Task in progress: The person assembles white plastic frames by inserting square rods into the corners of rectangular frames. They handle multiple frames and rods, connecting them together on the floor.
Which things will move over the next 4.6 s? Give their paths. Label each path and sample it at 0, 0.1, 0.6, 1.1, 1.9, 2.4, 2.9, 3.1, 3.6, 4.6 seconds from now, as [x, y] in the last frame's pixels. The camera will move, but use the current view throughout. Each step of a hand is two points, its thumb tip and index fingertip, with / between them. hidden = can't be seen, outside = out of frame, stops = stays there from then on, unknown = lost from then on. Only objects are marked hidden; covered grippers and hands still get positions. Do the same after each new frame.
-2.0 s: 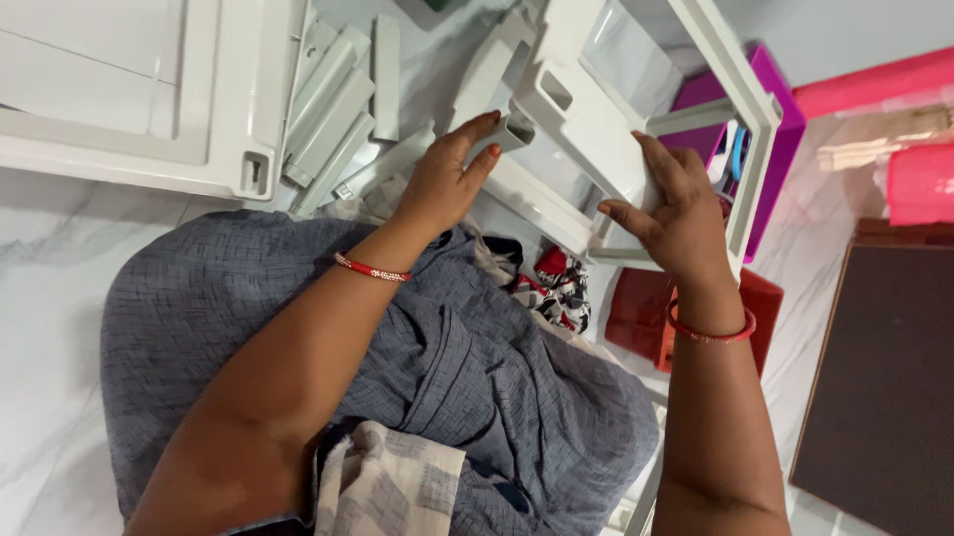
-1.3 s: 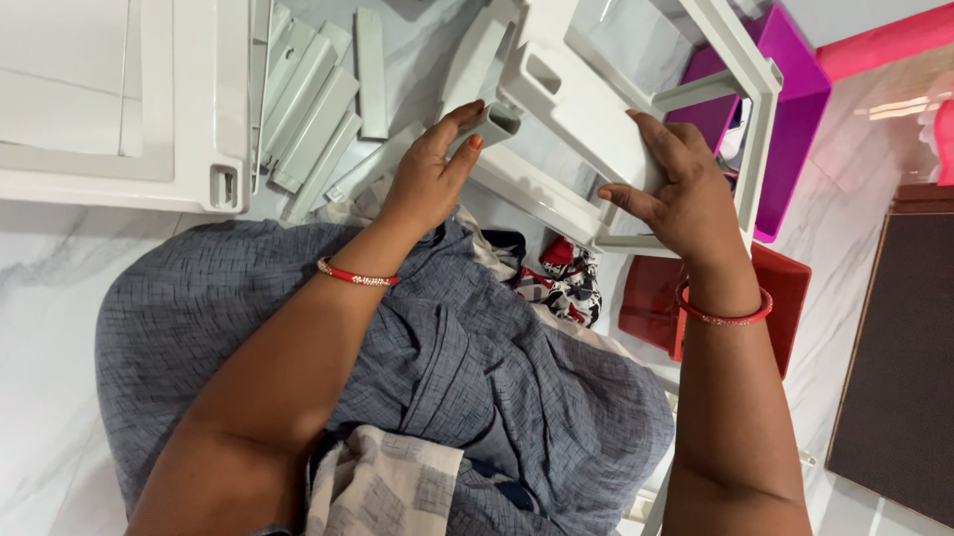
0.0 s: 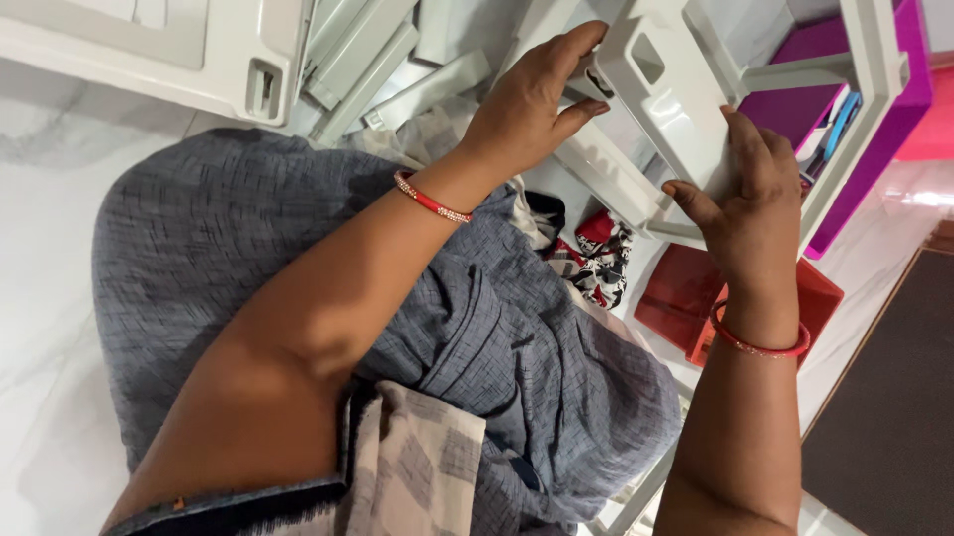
white plastic frame assembly: [730, 89] [730, 94] [736, 99] [741, 109] [743, 159] [684, 124] [752, 179] [709, 179] [684, 178] [705, 192]
left hand: [605, 110]/[599, 29] [607, 111]/[604, 39] [611, 118]/[609, 49] [624, 128]/[621, 34] [625, 131]/[639, 55] [626, 135]/[614, 34] [604, 136]/[609, 68] [578, 102]/[577, 41] [664, 204]/[745, 154] [697, 246]/[759, 230]
right hand: [664, 195]/[729, 120] [664, 200]/[729, 127] [666, 202]/[730, 130] [661, 205]/[727, 134] [730, 215]/[774, 184] [648, 70]/[642, 80] [618, 111]/[694, 56] [620, 254]/[657, 214] [693, 267]/[702, 258] [669, 233]/[677, 222]

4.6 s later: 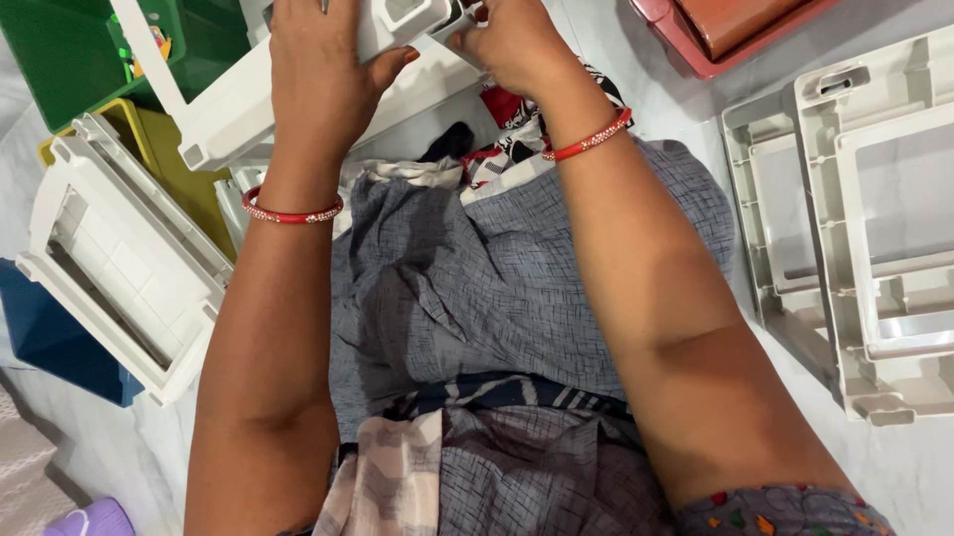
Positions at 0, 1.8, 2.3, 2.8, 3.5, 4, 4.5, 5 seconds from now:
white plastic frame assembly: [320, 60] hidden hidden [317, 89] [319, 73] [308, 103] [348, 105] [348, 95]

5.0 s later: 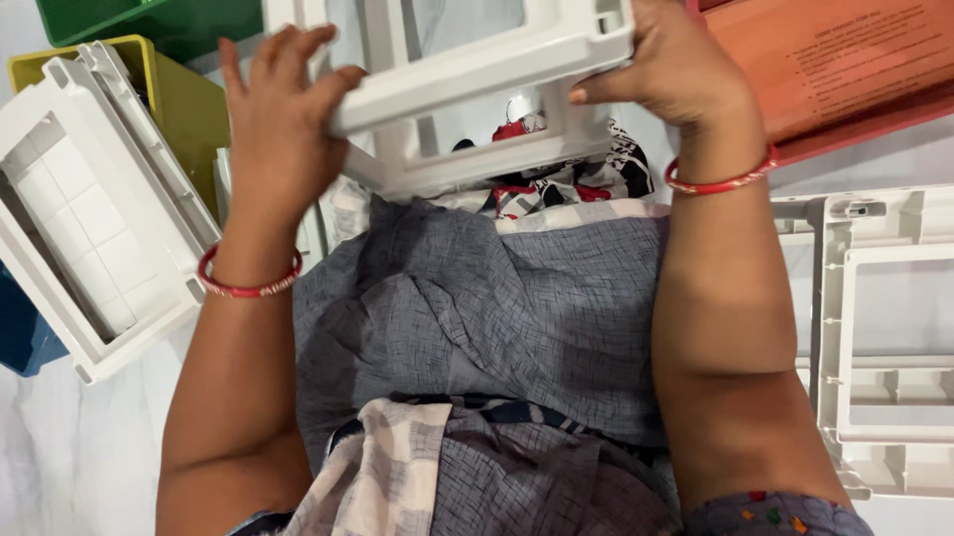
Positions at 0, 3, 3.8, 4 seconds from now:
white plastic frame assembly: [455, 67] [383, 96] [393, 87] [399, 75]
left hand: [329, 128]/[356, 83] [444, 101]/[407, 44] [438, 81]/[399, 25] [441, 104]/[387, 19]

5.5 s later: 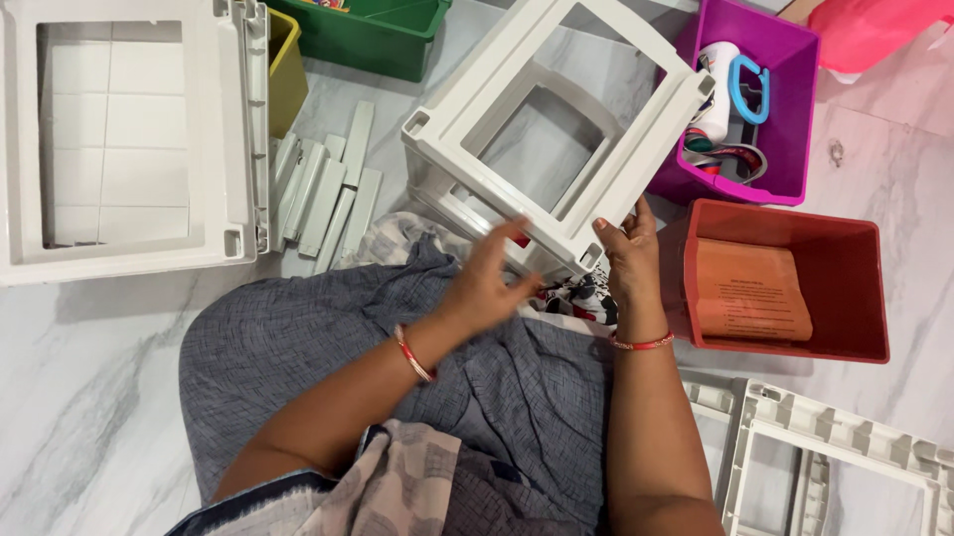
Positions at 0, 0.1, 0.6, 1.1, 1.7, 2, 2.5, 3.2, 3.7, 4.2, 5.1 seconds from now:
white square rod: hidden hidden hidden hidden hidden hidden hidden hidden [347, 168] [489, 268] [689, 198]
left hand: [537, 283]/[523, 221] [496, 224]/[463, 170] [446, 166]/[408, 124] [458, 271]/[450, 237] [482, 283]/[479, 260] [408, 257]/[391, 221] [387, 216]/[336, 181] [359, 214]/[355, 199] [347, 218]/[343, 197] [445, 304]/[435, 277] [442, 308]/[451, 299]
right hand: [597, 222]/[624, 183] [598, 224]/[626, 183] [608, 222]/[636, 181] [613, 209]/[640, 172] [647, 209]/[654, 201] [645, 231]/[659, 227] [487, 297]/[485, 280] [496, 290]/[495, 270] [486, 291]/[488, 276] [480, 283]/[481, 272] [626, 226]/[646, 196]

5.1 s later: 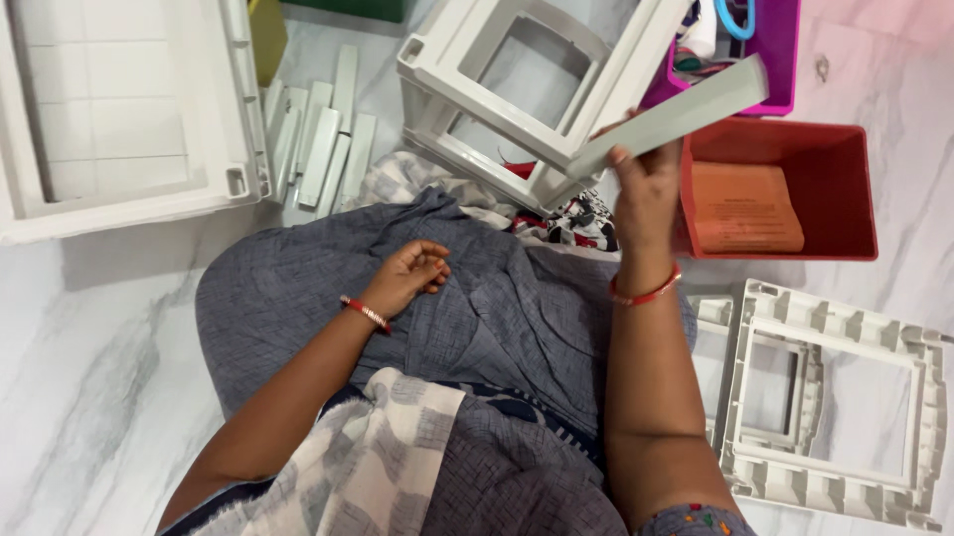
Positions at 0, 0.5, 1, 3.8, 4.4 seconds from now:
white plastic frame assembly: [544, 67] [544, 67] [544, 67] [525, 102] [555, 87]
white square rod: [671, 116] [676, 117] [657, 121] [639, 146] [564, 156]
left hand: [437, 265]/[445, 257] [439, 265]/[444, 259] [439, 271]/[444, 263] [655, 160]/[650, 131] [590, 190]/[607, 177]
right hand: [612, 151]/[629, 121] [632, 148]/[665, 110] [612, 151]/[636, 117] [628, 61]/[644, 59] [607, 149]/[613, 151]

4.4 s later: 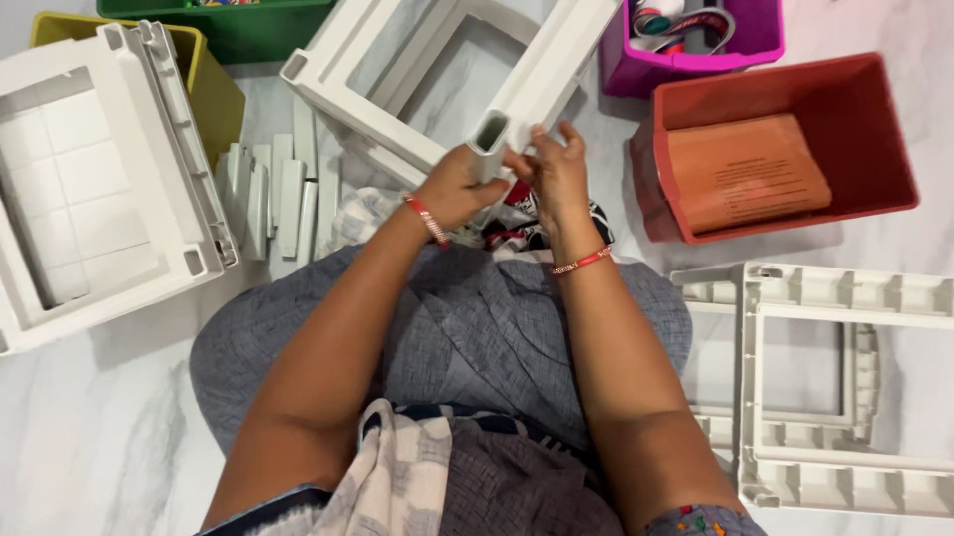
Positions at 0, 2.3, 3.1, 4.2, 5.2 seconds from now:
white plastic frame assembly: [455, 82] [460, 84] [411, 93] [427, 69] [462, 67]
white square rod: [486, 152] hidden [221, 214] [269, 213] [269, 213]
white square rod: [307, 222] [307, 222] [306, 199] [314, 218] [293, 105]
left hand: [507, 189]/[524, 171] [560, 126]/[519, 31] [329, 223]/[318, 224] [345, 254]/[336, 241] [345, 170]/[325, 156]
right hand: [537, 131]/[556, 126] [449, 204]/[459, 159] [456, 205]/[463, 168] [489, 145]/[501, 129] [391, 253]/[388, 193]

